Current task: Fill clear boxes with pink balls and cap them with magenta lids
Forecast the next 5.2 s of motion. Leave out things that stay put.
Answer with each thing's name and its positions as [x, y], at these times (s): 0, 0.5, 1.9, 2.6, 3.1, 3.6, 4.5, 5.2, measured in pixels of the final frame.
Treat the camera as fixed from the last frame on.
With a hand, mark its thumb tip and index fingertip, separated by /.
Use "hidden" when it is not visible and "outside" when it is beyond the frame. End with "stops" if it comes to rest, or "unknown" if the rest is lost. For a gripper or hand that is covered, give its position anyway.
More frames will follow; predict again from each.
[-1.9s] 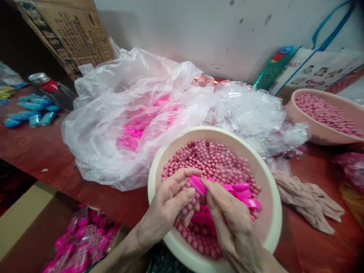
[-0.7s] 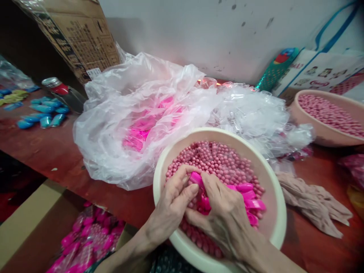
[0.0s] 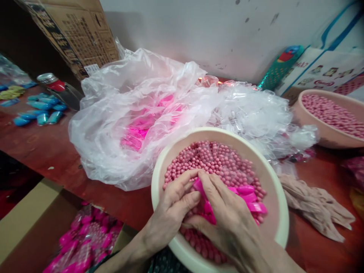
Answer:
clear box of pink balls: [196, 201] [191, 197] [185, 200] hidden hidden hidden hidden hidden
magenta lid: [198, 185] [195, 177] [186, 182] hidden hidden hidden hidden hidden
clear box of pink balls: hidden hidden hidden hidden [187, 156] [194, 173] [200, 185] [195, 172]
left hand: [201, 191]/[202, 169] [194, 182]/[194, 163] [191, 188]/[190, 172] unknown
right hand: [190, 208]/[198, 171] [189, 201]/[191, 169] [177, 209]/[184, 191] [192, 159]/[187, 161] [185, 161]/[188, 163] [202, 173]/[199, 173] [211, 170]/[202, 169] [221, 183]/[220, 181]

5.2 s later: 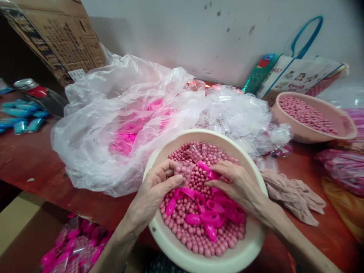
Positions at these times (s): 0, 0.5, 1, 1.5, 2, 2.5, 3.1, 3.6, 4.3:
clear box of pink balls: [183, 173] [193, 187] [189, 188] [191, 193] [187, 195] [191, 200] [180, 189] [180, 186] [190, 198]
magenta lid: [213, 175] [204, 179] [197, 181] [200, 185] [190, 181] [201, 189] [185, 175] [187, 172] [199, 186]
magenta lid: [204, 166] [189, 165] [184, 169] [185, 171] [180, 170] [195, 165] hidden hidden hidden
left hand: [185, 177]/[184, 174] [196, 191]/[198, 183] [193, 194]/[197, 185] [193, 195]/[195, 189] [189, 189]/[189, 190] [194, 193]/[196, 195] [185, 181]/[183, 178] [187, 184]/[186, 172] [196, 191]/[198, 204]
right hand: [209, 182]/[208, 180] [203, 185]/[199, 179] [207, 188]/[191, 178] [196, 204]/[199, 174] [184, 199]/[188, 193] [206, 146]/[187, 153] [187, 193]/[185, 169] [188, 194]/[188, 162] [192, 156]/[185, 171]

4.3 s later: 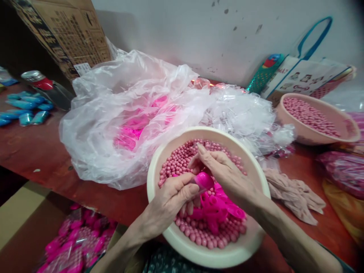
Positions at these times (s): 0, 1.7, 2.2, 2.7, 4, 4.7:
clear box of pink balls: hidden [192, 153] [185, 167] [187, 170] [191, 187] [193, 192]
magenta lid: hidden hidden hidden [219, 182] [196, 174] [198, 178]
left hand: [201, 185]/[203, 198] [148, 178]/[146, 165] [190, 169]/[188, 161] [192, 175]/[192, 164] [198, 185]/[198, 166] [196, 182]/[196, 165]
right hand: [199, 151]/[190, 166] [189, 156]/[195, 160] [210, 177]/[207, 176] [226, 183]/[220, 184] [191, 196]/[196, 179] [212, 182]/[211, 171]

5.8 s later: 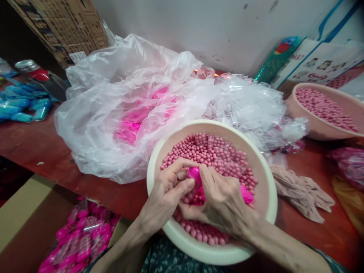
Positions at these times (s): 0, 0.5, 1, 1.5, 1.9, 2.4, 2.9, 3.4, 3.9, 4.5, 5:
clear box of pink balls: hidden hidden [215, 151] [190, 162] [181, 158] [177, 158] [191, 171] [191, 179] [190, 178] [185, 179] [187, 175]
magenta lid: hidden hidden hidden hidden [187, 179] [201, 172] [201, 157] [199, 167] [196, 165] [186, 166] [191, 160]
right hand: [191, 190]/[195, 186] [224, 146]/[217, 145] [215, 145]/[216, 151] [200, 158]/[200, 165] [190, 182]/[194, 189] [200, 169]/[203, 171] [218, 151]/[221, 156] [206, 163]/[207, 176] [196, 186]/[197, 173] [181, 190]/[196, 178] [206, 160]/[202, 154]

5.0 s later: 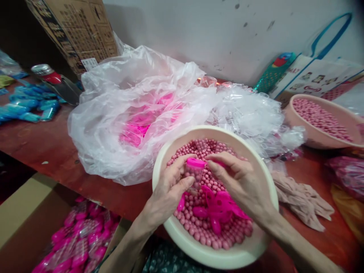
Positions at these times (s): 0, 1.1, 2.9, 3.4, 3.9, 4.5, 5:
clear box of pink balls: hidden hidden [195, 160] [182, 169] [178, 170] [180, 173] [189, 179]
magenta lid: hidden hidden [187, 190] [187, 190] [188, 182] [197, 170] [194, 168]
left hand: [196, 175]/[197, 156] [192, 173]/[193, 153] [127, 198]/[124, 179] [186, 174]/[186, 162] [183, 176]/[181, 162] [183, 175]/[185, 164] [190, 181]/[196, 169]
right hand: [212, 164]/[207, 158] [187, 184]/[185, 169] [197, 157]/[196, 159] [191, 177]/[196, 189] [192, 190]/[197, 194] [204, 173]/[202, 176] [208, 178]/[191, 162]

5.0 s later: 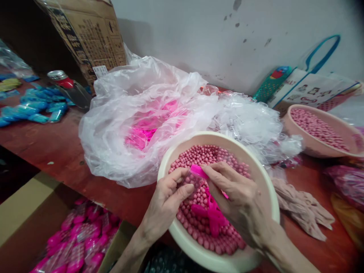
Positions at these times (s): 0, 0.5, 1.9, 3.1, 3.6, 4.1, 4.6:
clear box of pink balls: [193, 182] [193, 185] [193, 185] [191, 193] hidden hidden hidden
magenta lid: [198, 171] [198, 175] [198, 174] [192, 178] hidden hidden hidden
clear box of pink balls: hidden hidden hidden hidden [228, 161] [230, 165] [213, 176]
right hand: [212, 181]/[197, 166] [209, 187]/[198, 172] [193, 195]/[194, 169] [194, 192]/[187, 186] [234, 160]/[228, 161] [229, 159]/[230, 165] [218, 165]/[214, 171]

